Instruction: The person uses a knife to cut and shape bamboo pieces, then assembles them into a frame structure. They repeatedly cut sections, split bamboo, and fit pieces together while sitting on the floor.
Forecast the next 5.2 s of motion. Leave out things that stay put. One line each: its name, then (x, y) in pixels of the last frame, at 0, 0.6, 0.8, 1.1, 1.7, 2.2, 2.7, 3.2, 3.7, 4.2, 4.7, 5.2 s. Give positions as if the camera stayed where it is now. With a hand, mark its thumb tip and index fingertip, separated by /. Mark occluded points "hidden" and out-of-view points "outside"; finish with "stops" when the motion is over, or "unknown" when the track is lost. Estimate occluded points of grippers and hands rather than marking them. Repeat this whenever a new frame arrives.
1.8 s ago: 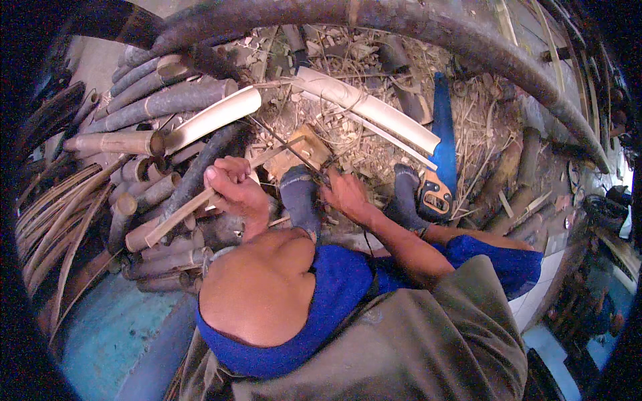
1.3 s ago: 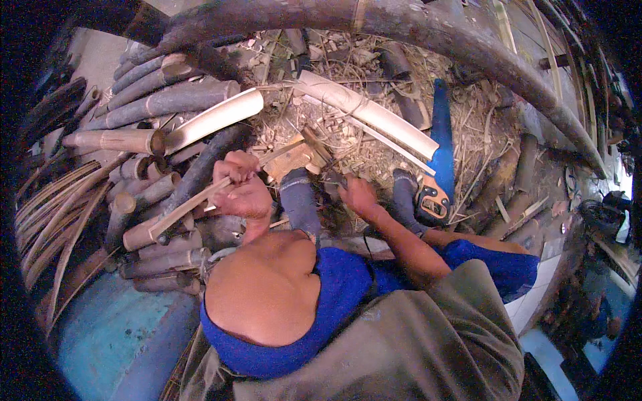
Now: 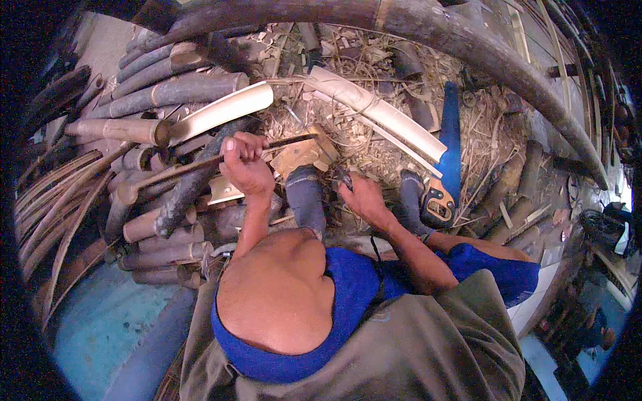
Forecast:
long dark knife: (323, 152) (307, 157) (310, 148) (314, 150) (306, 160) (299, 149) (312, 153) (332, 166) (295, 145) (314, 146) (300, 149) (293, 147)
thin bamboo slat: (223, 157) (229, 172) (232, 171) (232, 174) (234, 173) (242, 182) (238, 181) stops
left hand: (231, 142)/(244, 152) (229, 149)/(252, 166) (232, 145)/(257, 164) (230, 146)/(254, 163) (231, 147)/(254, 165) (249, 160)/(262, 178) (246, 158)/(259, 176) (242, 156)/(258, 173) (246, 155)/(270, 167) (247, 156)/(267, 170) stops
right hand: (340, 186)/(350, 184) (326, 187)/(336, 178) (331, 184)/(341, 179) (334, 182)/(342, 175) (341, 186)/(350, 179) (323, 184)/(333, 172) (331, 175)/(339, 166) (343, 179)/(351, 169) (310, 180)/(320, 170) (320, 175)/(331, 169) (317, 172)/(326, 166) (319, 174)/(329, 170)

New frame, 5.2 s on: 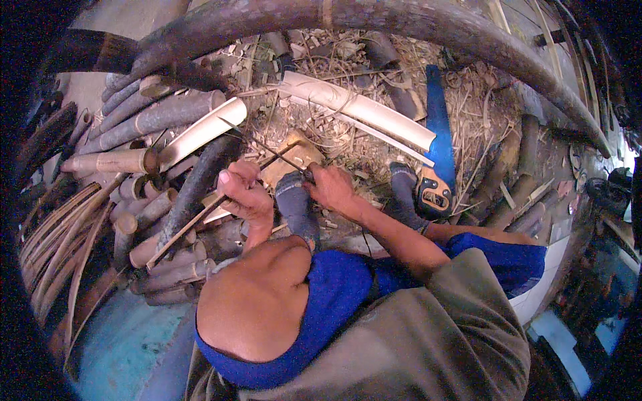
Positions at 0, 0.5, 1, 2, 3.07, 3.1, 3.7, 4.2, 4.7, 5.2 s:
long dark knife: (278, 155) (303, 152) (299, 158) (317, 152) (305, 151) (305, 147) (320, 158) (315, 163) stops
thin bamboo slat: (223, 197) (225, 201) (230, 204) (231, 209) (243, 214) (243, 210) (241, 204) (218, 23) hidden hidden
left hand: (222, 174)/(245, 185) (229, 178)/(246, 189) (233, 179)/(248, 193) (237, 184)/(252, 197) (244, 187)/(260, 198) (243, 184)/(259, 195) (258, 162)/(274, 172) (173, 101)/(163, 84) unknown
right hand: (307, 179)/(318, 174) (320, 175)/(325, 166) (317, 177)/(324, 166) (332, 178)/(340, 169) (321, 185)/(328, 173) (324, 182)/(331, 171) (331, 182)/(339, 173) (327, 125)/(335, 107) (465, 6)/(471, 9) (466, 10)/(472, 10)

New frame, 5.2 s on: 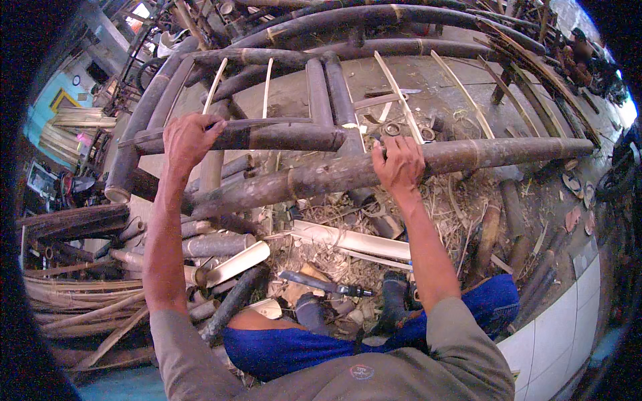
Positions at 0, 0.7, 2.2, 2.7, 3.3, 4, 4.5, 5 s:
thin bamboo slat: (213, 125) (247, 102) hidden hidden (249, 121) hidden hidden hidden
left hand: (224, 124)/(215, 122) (253, 96)/(233, 86) (321, 138)/(290, 127) (325, 145)/(310, 124) (326, 162)/(321, 149) (339, 147)/(321, 124) (305, 179)/(306, 164) (273, 267)/(258, 246)
right hand: (379, 147)/(385, 142) (380, 147)/(386, 141) (382, 148)/(386, 142) (382, 151)/(385, 143) (407, 165)/(401, 162) (409, 159)/(406, 155) (399, 140)/(402, 135) (358, 244)/(365, 239)

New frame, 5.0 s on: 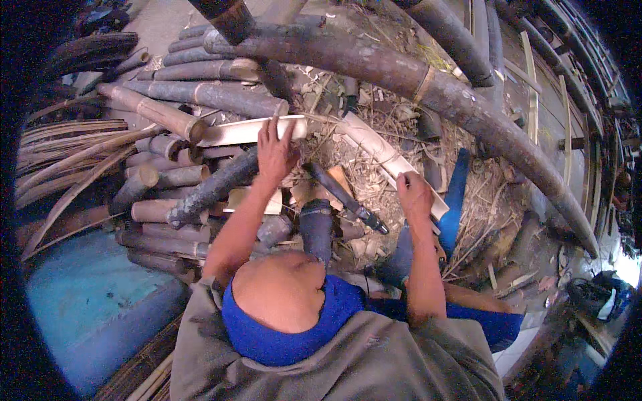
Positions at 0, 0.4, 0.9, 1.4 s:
thin bamboo slat: (388, 178) (392, 183) (418, 152) (363, 143)
short pale split bamboo half: (251, 131) (243, 112) (255, 130) (255, 130)
left hand: (295, 151)/(294, 119) (250, 116)/(255, 88) (303, 190)/(290, 172) (300, 176)/(295, 170)
right hand: (407, 178)/(413, 176) (408, 206)/(414, 199) (422, 191)/(423, 191) (373, 178)/(374, 180)

